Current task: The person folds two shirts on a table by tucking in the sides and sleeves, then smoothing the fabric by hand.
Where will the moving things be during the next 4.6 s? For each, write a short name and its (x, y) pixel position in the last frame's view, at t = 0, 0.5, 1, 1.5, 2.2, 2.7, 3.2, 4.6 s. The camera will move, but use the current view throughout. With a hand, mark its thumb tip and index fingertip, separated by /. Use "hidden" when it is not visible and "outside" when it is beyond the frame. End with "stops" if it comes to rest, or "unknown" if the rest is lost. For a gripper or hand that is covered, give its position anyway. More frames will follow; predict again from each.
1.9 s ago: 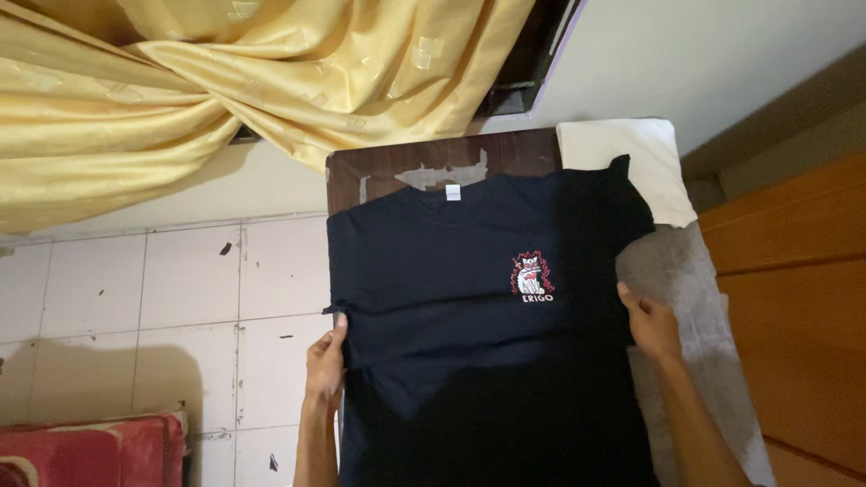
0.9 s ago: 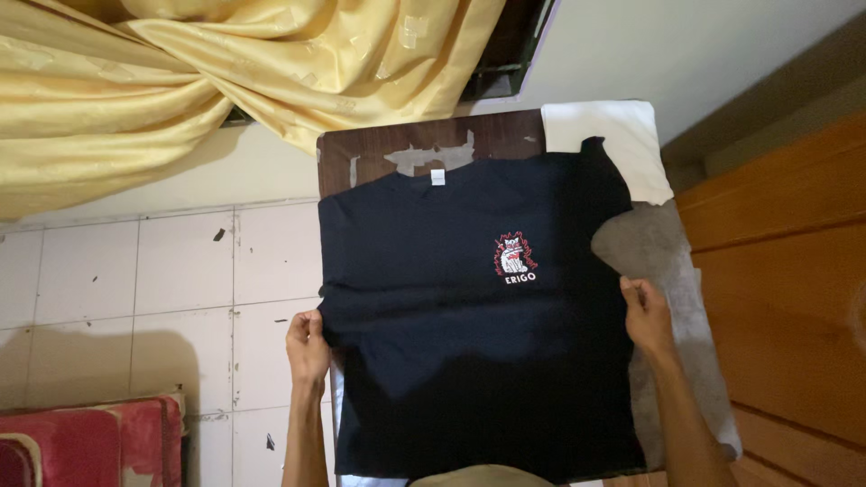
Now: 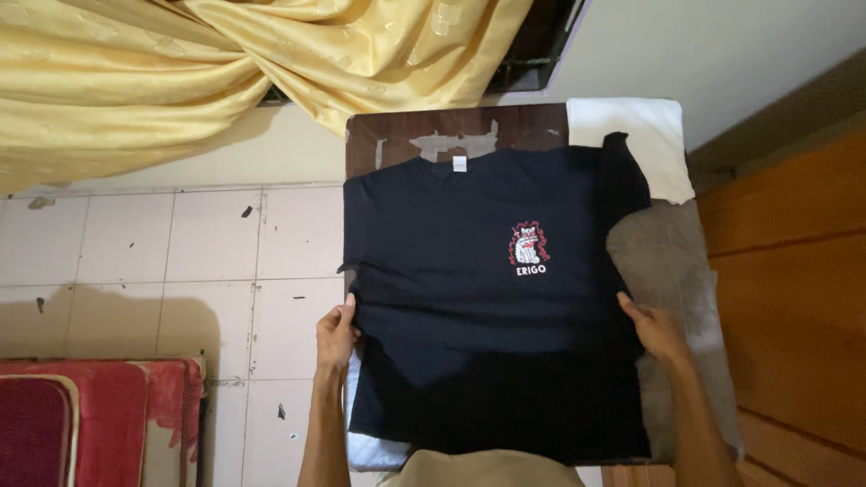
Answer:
black T-shirt with cat logo: (490, 304) (492, 300) (489, 301) (491, 305) (488, 309) (483, 320) (480, 321) (476, 338)
left hand: (351, 296)/(360, 320) (342, 309)/(350, 319) (369, 322)/(362, 341) (346, 314)/(351, 334) (374, 373)/(362, 389) (352, 356)/(360, 374) (356, 378)/(359, 393) (361, 444)/(353, 460)
right hand: (621, 297)/(628, 319) (635, 302)/(637, 322) (608, 337)/(621, 342) (616, 341)/(634, 348) (611, 389)/(624, 396) (615, 400)/(630, 412) (627, 423)/(632, 423) (631, 450)/(652, 440)

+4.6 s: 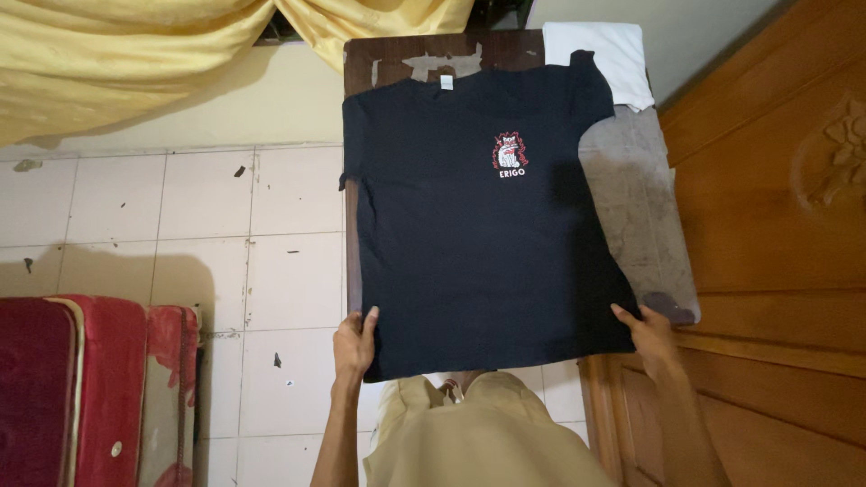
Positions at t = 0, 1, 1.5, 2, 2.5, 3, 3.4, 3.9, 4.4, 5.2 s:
left hand: (374, 310)/(366, 331) (359, 260)/(348, 260) (370, 201)/(359, 205) (361, 186)/(358, 195) (357, 182)/(358, 188) (358, 183)/(358, 194) (348, 173)/(360, 179) (343, 167)/(359, 171) (342, 174)/(353, 175) (354, 207)/(356, 214)
right hand: (614, 307)/(632, 306) (609, 295)/(626, 317) (593, 184)/(595, 192) (592, 133)/(597, 140) (616, 126)/(621, 134) (591, 153)/(597, 157) (599, 152)/(607, 157) (605, 147)/(611, 149) (613, 147)/(618, 154) (615, 175)/(623, 181)

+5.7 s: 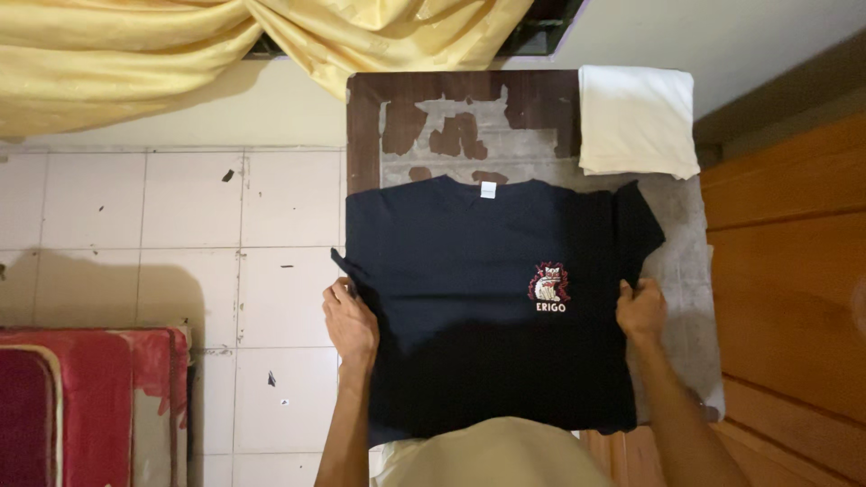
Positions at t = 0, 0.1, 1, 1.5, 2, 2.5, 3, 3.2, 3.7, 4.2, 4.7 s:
black T-shirt with cat logo: (497, 322) (496, 322) (510, 312) (513, 267) (524, 252) (515, 272) (510, 271) stops
left hand: (358, 297)/(347, 280) (358, 295)/(347, 273) (392, 193)/(387, 187) (386, 133)/(384, 129) (419, 157)/(395, 133) (524, 248)/(512, 214) (515, 240)/(495, 208) (458, 223)/(432, 204) (402, 245)/(373, 219) (334, 214)/(340, 230) (339, 203)/(331, 203)
right hand: (623, 282)/(638, 284) (622, 281)/(650, 274) (628, 201)/(638, 194) (646, 129)/(667, 123) (677, 129)/(704, 120) (657, 206)/(672, 213) (695, 192)/(722, 194) (653, 178)/(707, 161) (444, 185)/(447, 145) (429, 190)/(440, 145) (427, 193)/(438, 145)

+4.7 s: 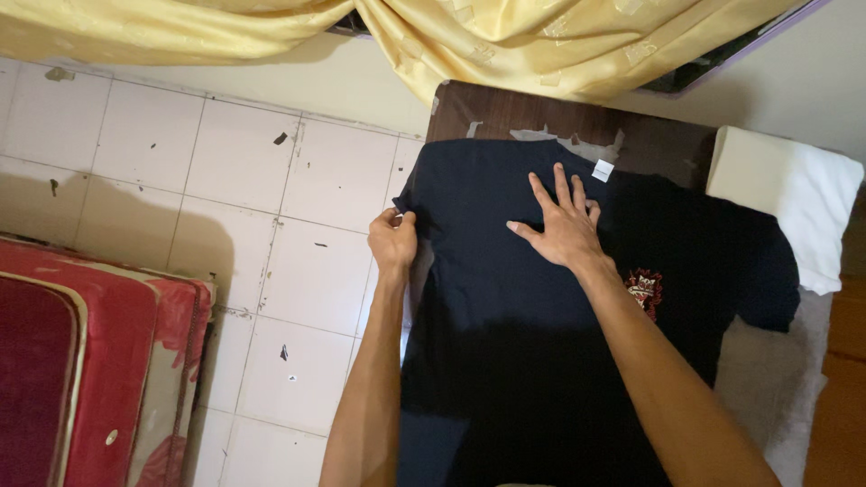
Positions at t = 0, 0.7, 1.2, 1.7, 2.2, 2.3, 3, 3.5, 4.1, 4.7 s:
black T-shirt with cat logo: (568, 331) (571, 327) (571, 324) (575, 329) (570, 327) (571, 325) (579, 329) (599, 339) (608, 341) (613, 337)
left hand: (409, 216)/(398, 211) (397, 197)/(396, 210) (470, 216)/(479, 199) (454, 282)/(446, 250) (421, 330)/(411, 313) (420, 330)/(414, 321) (435, 353)/(426, 347) (497, 378)/(492, 356) (546, 386)/(541, 359) (613, 346)/(599, 314)
right hand: (508, 228)/(531, 178) (515, 226)/(534, 178) (517, 169)/(526, 156) (515, 198)/(544, 186) (531, 200)/(537, 192) (554, 183)/(557, 192) (578, 203)/(580, 223) (623, 197)/(614, 204) (674, 187)/(659, 170) (707, 207)/(690, 193)

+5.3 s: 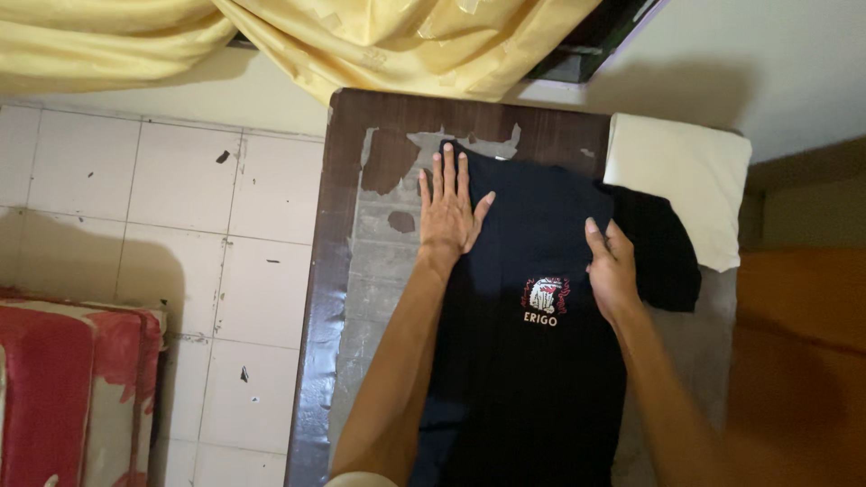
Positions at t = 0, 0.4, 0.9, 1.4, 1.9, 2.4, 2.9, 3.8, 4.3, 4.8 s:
black T-shirt with cat logo: (528, 335) (528, 335) (524, 342) (515, 342) (512, 358) (504, 387) (507, 366) (501, 360) (504, 349) (507, 393)
left hand: (491, 193)/(458, 152) (492, 197)/(463, 152) (403, 323)/(385, 299) (359, 432)/(362, 401) (382, 450)/(362, 422) outside outside/(381, 479) (376, 484)/(373, 486) (374, 481)/(366, 478) outside/(408, 486)
right hand: (588, 221)/(576, 223) (579, 236)/(576, 245) (576, 253)/(595, 238) (567, 347)/(571, 324) (536, 459)/(527, 437) outside/(450, 473) outside/(442, 473) (450, 484)/outside outside (425, 485)/(429, 469)

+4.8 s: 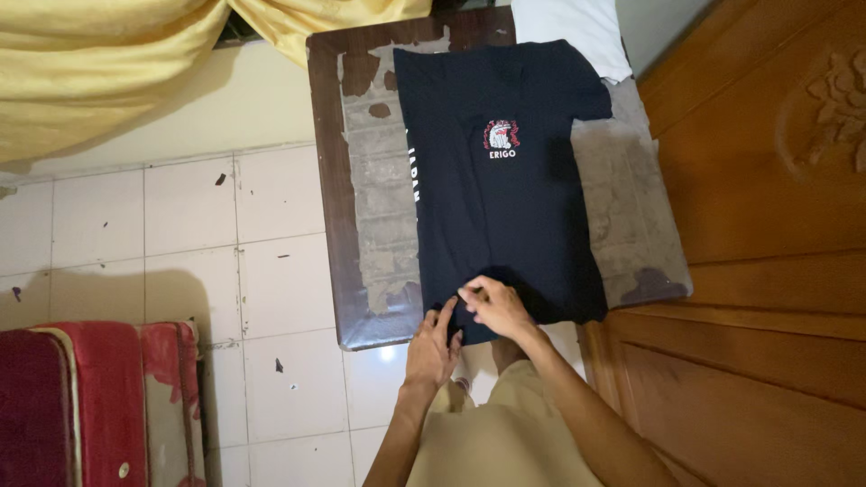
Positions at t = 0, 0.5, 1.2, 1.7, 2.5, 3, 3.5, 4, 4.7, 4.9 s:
black T-shirt with cat logo: (501, 189) (499, 183) (498, 179) (502, 177) (509, 163) (513, 164) (509, 158) (512, 158) (511, 145) (517, 143)
left hand: (457, 331)/(450, 299) (452, 315)/(444, 303) (447, 262)/(432, 232) (449, 202)/(426, 177) (475, 140)/(453, 112) (486, 140)/(461, 108) (525, 128)/(503, 93) (526, 84)/(509, 63) (568, 48)/(549, 59) (552, 54)/(525, 82)
right hand: (463, 290)/(464, 293) (476, 264)/(480, 257) (457, 244)/(460, 209) (465, 217)/(465, 185) (491, 168)/(493, 144) (526, 76)/(540, 84) (527, 43)/(537, 44) (622, 69)/(627, 76) (580, 85)/(587, 68) (543, 87)/(553, 43)

